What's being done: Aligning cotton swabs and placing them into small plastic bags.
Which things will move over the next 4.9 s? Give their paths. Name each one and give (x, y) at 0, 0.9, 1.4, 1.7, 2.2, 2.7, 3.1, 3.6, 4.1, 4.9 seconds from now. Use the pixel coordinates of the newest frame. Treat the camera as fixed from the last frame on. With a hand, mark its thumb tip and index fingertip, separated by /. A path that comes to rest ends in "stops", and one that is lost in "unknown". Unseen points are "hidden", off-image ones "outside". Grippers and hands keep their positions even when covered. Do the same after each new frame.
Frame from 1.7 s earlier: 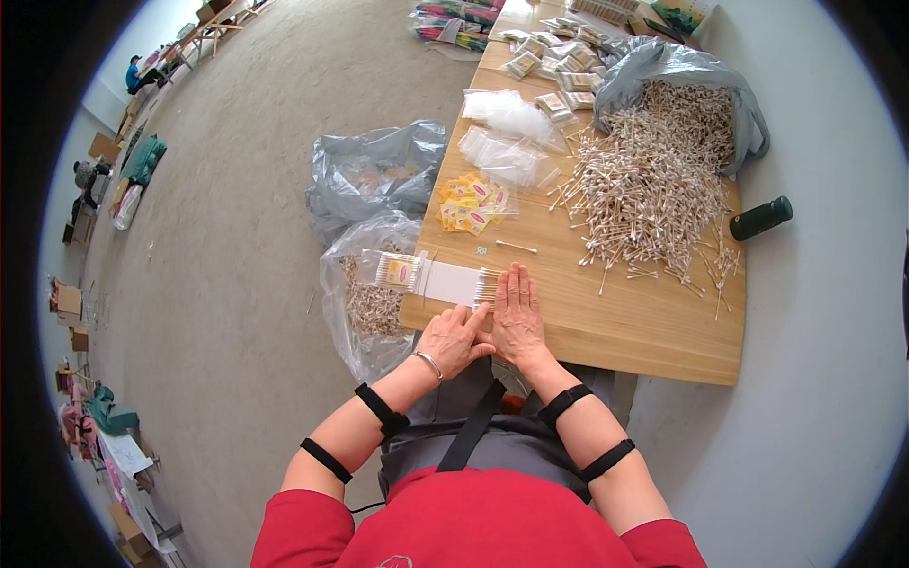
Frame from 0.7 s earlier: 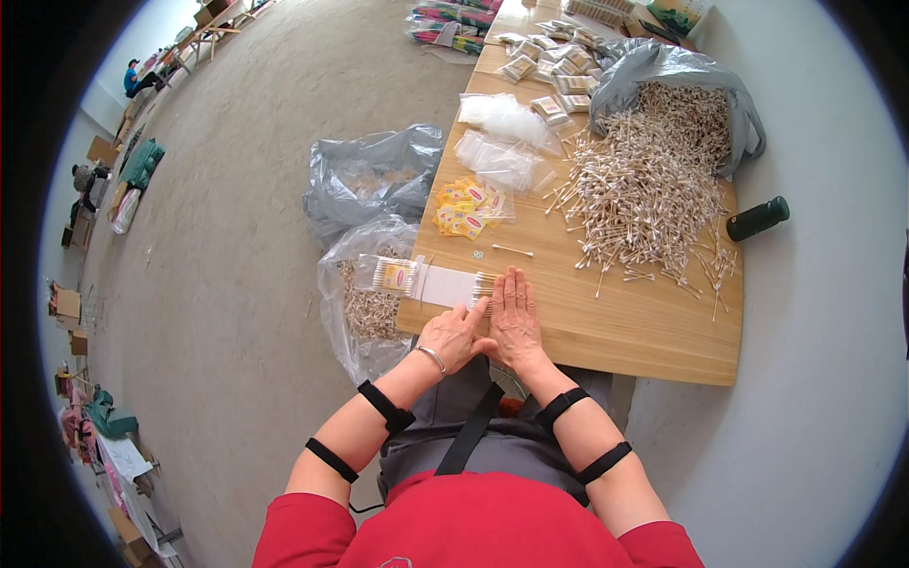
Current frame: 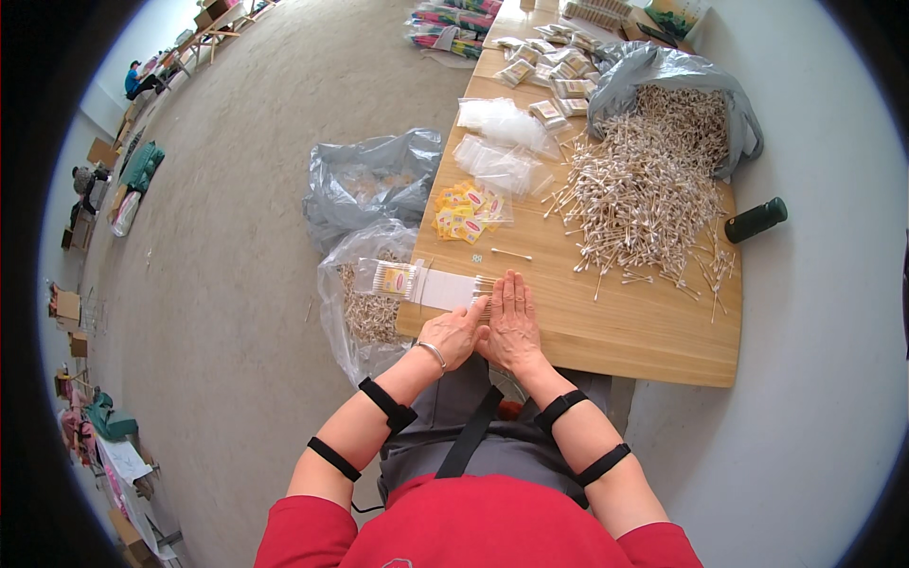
row of cotton swabs: (486, 294) (486, 296) (486, 297) (486, 299) (483, 305) (472, 298) (454, 292) (451, 292) (435, 289) (412, 283)
left hand: (482, 330)/(482, 298) (480, 320)/(481, 285) (478, 315)/(484, 286) (482, 280)/(483, 265) (467, 288)/(474, 267) (457, 278)/(471, 261) (438, 271)/(450, 255) (431, 271)/(448, 258) (384, 265)/(372, 241) (388, 260)/(398, 251)
right hand: (478, 332)/(503, 279) (466, 334)/(503, 279) (463, 337)/(502, 278) (463, 337)/(504, 279) (464, 338)/(501, 282) (454, 325)/(487, 286) (445, 318)/(472, 280) (439, 321)/(467, 280) (427, 319)/(457, 275) (398, 314)/(428, 269)

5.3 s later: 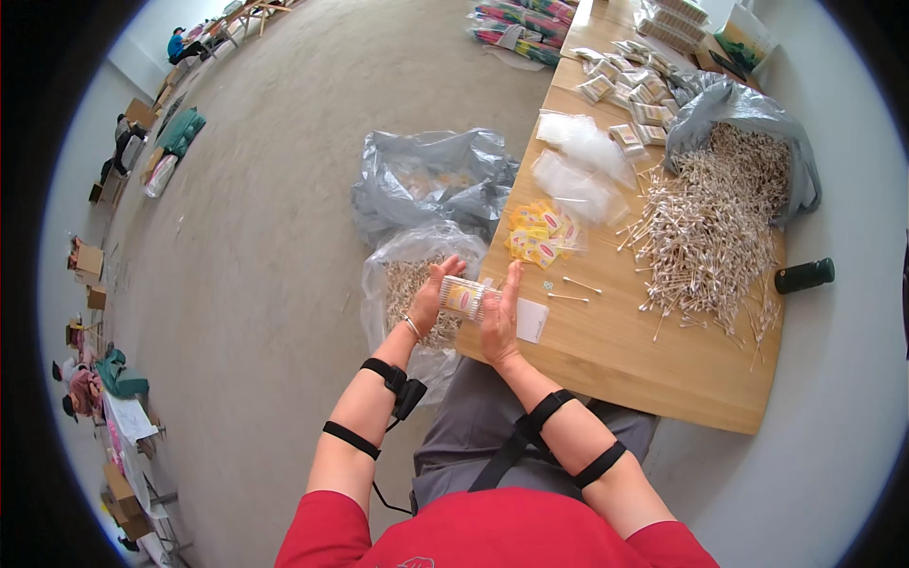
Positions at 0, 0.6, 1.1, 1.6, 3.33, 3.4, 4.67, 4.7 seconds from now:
bunch of cotton swabs: hidden hidden hidden (644, 291) (593, 308) (593, 309) (584, 319) (585, 319)
left hand: (433, 262)/(454, 256) (447, 266)/(461, 259) (561, 318)/(569, 298) (578, 335)/(579, 333) (583, 331)/(581, 309) (582, 329)/(582, 302) (562, 307)/(569, 283) (561, 307)/(571, 285)
right hand: (487, 292)/(514, 262) (461, 291)/(484, 259) (570, 321)/(571, 311) (618, 292)/(638, 285) (606, 315)/(606, 308) stops

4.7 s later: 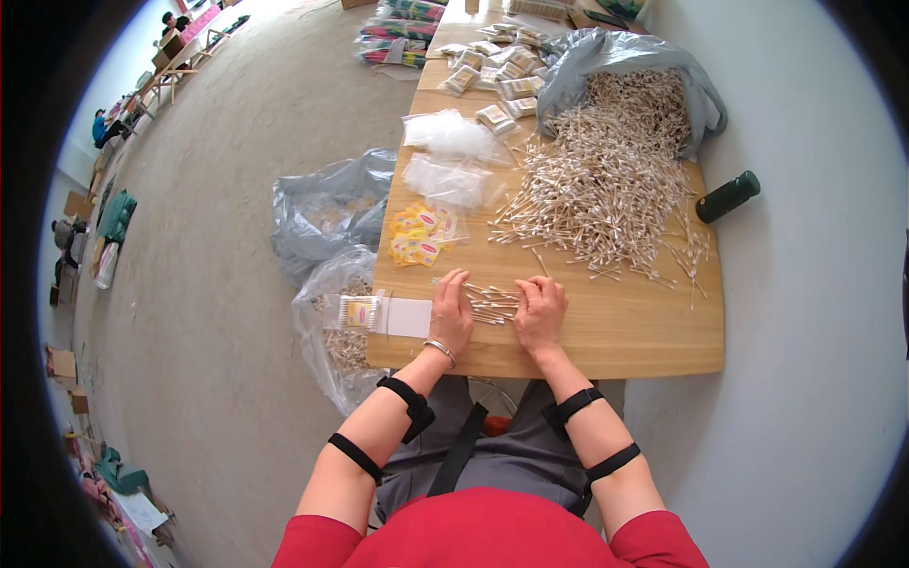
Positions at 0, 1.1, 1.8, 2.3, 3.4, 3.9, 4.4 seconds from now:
left hand: (464, 298)/(467, 275) (320, 348)/(307, 334) (486, 315)/(480, 278) (494, 312)/(492, 282) (483, 312)/(484, 279) (480, 301)/(487, 287) (453, 288)/(453, 265)
right hand: (519, 294)/(517, 285) (517, 296)/(515, 283) (532, 309)/(531, 296) (558, 302)/(557, 298) (533, 291)/(534, 273) (511, 308)/(523, 274) (476, 313)/(502, 265)

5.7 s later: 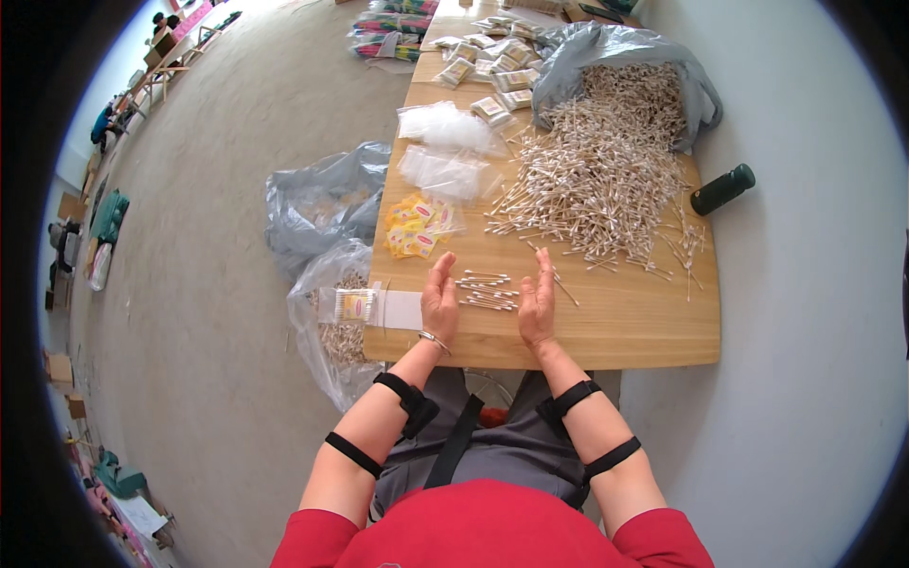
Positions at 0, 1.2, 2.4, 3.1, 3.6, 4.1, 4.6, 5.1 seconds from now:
bunch of cotton swabs: (487, 291) (476, 295) (477, 294) (472, 296) (479, 304) (475, 303) (468, 307) (461, 303)
single cotton swab: (567, 291) (567, 291) (567, 291) (567, 291) (564, 289) (487, 273) hidden hidden
left hand: (450, 278)/(449, 252) (450, 275)/(456, 258) (471, 299)/(474, 292) (317, 328)/(321, 327) (478, 325)/(474, 287) (462, 295)/(453, 264) (441, 283)/(446, 263) (432, 279)/(447, 262)
right hand: (522, 281)/(539, 249) (513, 272)/(511, 251) (489, 303)/(490, 298) (484, 294)/(477, 277) (562, 296)/(573, 283) (500, 274)/(500, 272) (483, 293)/(488, 269) (451, 341)/(470, 288)

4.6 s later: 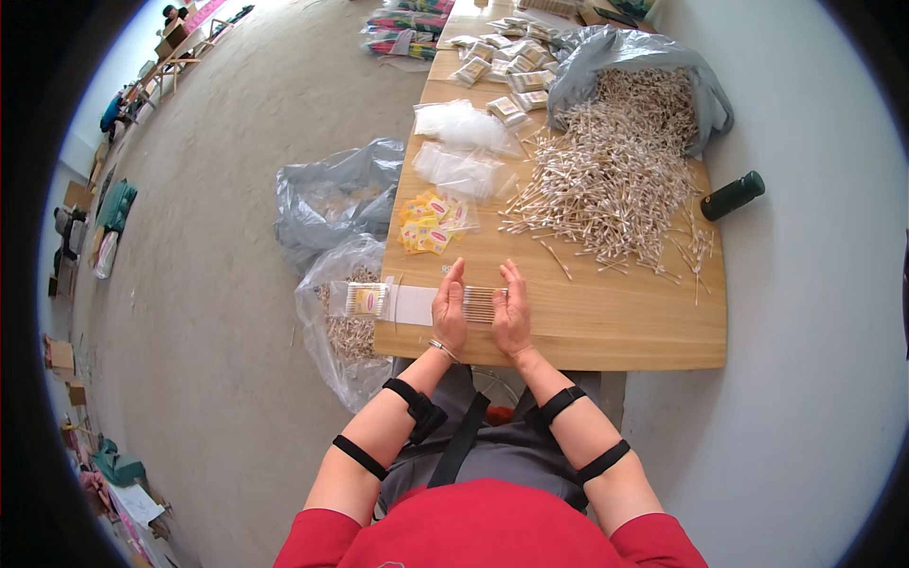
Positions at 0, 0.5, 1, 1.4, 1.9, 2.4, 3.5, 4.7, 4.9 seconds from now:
left hand: (454, 279)/(459, 260) (445, 275)/(460, 259) (449, 279)/(461, 260) (443, 280)/(459, 261) (471, 325)/(466, 296) (480, 354)/(475, 314) (488, 345)/(477, 302) (474, 327)/(473, 290) (471, 325)/(476, 286)
right hand: (495, 290)/(501, 267) (461, 338)/(482, 285) (499, 290)/(511, 261) (471, 333)/(493, 284) (465, 344)/(497, 282) unknown

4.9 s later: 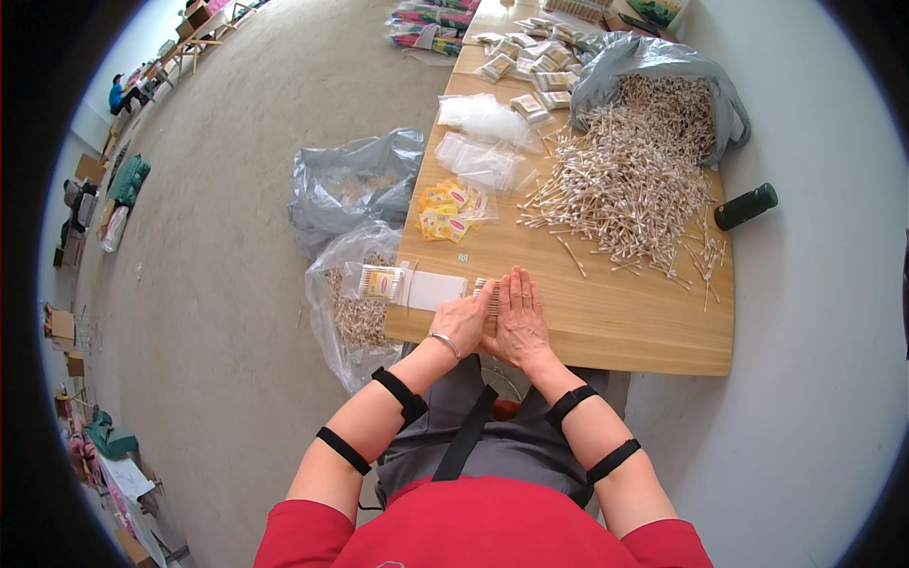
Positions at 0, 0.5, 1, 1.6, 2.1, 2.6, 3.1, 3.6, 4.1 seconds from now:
bunch of cotton swabs: (490, 297) (490, 297) (485, 298) (459, 294) (433, 292) (432, 291) (418, 289) (404, 287) (405, 287)
left hand: (481, 317)/(489, 278) (484, 314)/(485, 279) (478, 300)/(477, 275) (442, 271)/(449, 253) (411, 270)/(424, 255) (410, 270)/(422, 254) (372, 266)/(369, 253) (371, 265)/(386, 261) (353, 256)/(379, 251)
right hand: (476, 330)/(508, 275) (477, 327)/(508, 275) (473, 335)/(503, 283) (444, 318)/(473, 277) (422, 320)/(450, 276) (420, 328)/(446, 279) unknown

